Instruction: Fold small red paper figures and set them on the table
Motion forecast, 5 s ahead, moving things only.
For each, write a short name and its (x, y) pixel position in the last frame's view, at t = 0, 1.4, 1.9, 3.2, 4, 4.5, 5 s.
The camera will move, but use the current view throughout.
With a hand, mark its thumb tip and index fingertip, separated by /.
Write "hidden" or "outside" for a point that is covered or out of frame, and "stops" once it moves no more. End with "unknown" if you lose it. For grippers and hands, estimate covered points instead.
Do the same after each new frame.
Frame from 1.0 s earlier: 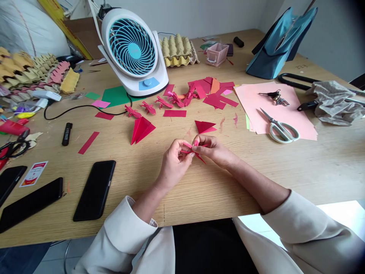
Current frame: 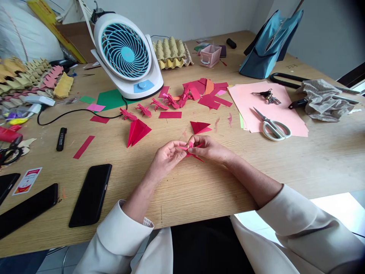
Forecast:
small red folded paper figure: (189, 151) (180, 151) stops
left hand: (189, 153)/(187, 146) (187, 150)/(182, 151) (188, 152)/(183, 151) (187, 154)/(186, 154) (188, 153)/(185, 155) (188, 152)/(187, 154) (186, 151)/(184, 152)
right hand: (186, 151)/(191, 150) (185, 155)/(185, 156) (184, 154)/(187, 155) (183, 154)/(185, 153) stops

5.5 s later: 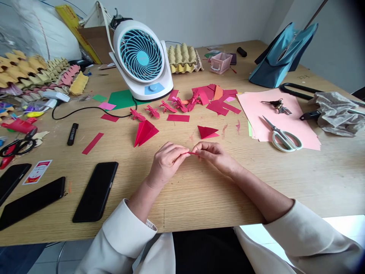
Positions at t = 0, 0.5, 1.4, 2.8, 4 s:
left hand: (188, 154)/(190, 154) (192, 156)/(193, 157) (193, 157)/(195, 157) stops
right hand: (195, 150)/(195, 156) (192, 154)/(196, 158) (194, 157)/(196, 161) stops

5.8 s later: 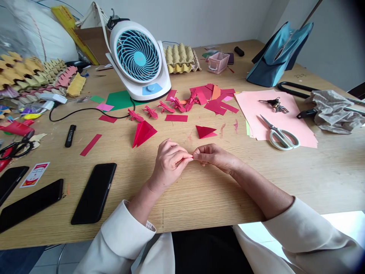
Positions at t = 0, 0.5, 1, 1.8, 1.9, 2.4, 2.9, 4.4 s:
left hand: (192, 157)/(191, 159) (189, 157)/(190, 160) (190, 155)/(188, 158) (188, 153)/(187, 157) (187, 151)/(187, 154) (190, 151)/(188, 152) (190, 153)/(188, 156) (188, 152)/(184, 160)
right hand: (193, 159)/(196, 162) (194, 153)/(198, 158) (194, 155)/(193, 156) (194, 152)/(193, 152) (193, 151)/(193, 148) (185, 159)/(189, 160) (188, 158)/(192, 158) (191, 159)/(192, 160)

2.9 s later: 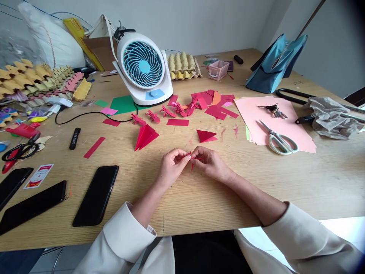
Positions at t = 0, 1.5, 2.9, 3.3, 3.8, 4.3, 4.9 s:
small red folded paper figure: (191, 160) (190, 163) (197, 165) (188, 155) (192, 160) stops
left hand: (191, 156)/(189, 159) (189, 156)/(185, 163) (194, 166)/(197, 168) (187, 153)/(185, 152) (192, 157)/(189, 157) (194, 159)/(190, 160) (193, 161)/(190, 159)
right hand: (190, 161)/(193, 161) (192, 163)/(193, 163) (193, 163)/(191, 163) (194, 150)/(194, 148) (195, 153)/(194, 152) (193, 158)/(195, 156) (193, 159)/(196, 159)

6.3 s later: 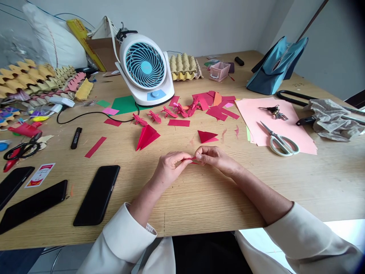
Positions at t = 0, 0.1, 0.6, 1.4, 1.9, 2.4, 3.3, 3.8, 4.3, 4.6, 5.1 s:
right hand: (195, 157)/(197, 161) (195, 157)/(198, 161) (195, 160)/(198, 164) (197, 162)/(197, 164) (197, 165)/(198, 166) (196, 165)/(198, 166) (196, 166)/(199, 166) (195, 166)/(199, 166) (194, 162)/(197, 165) stops

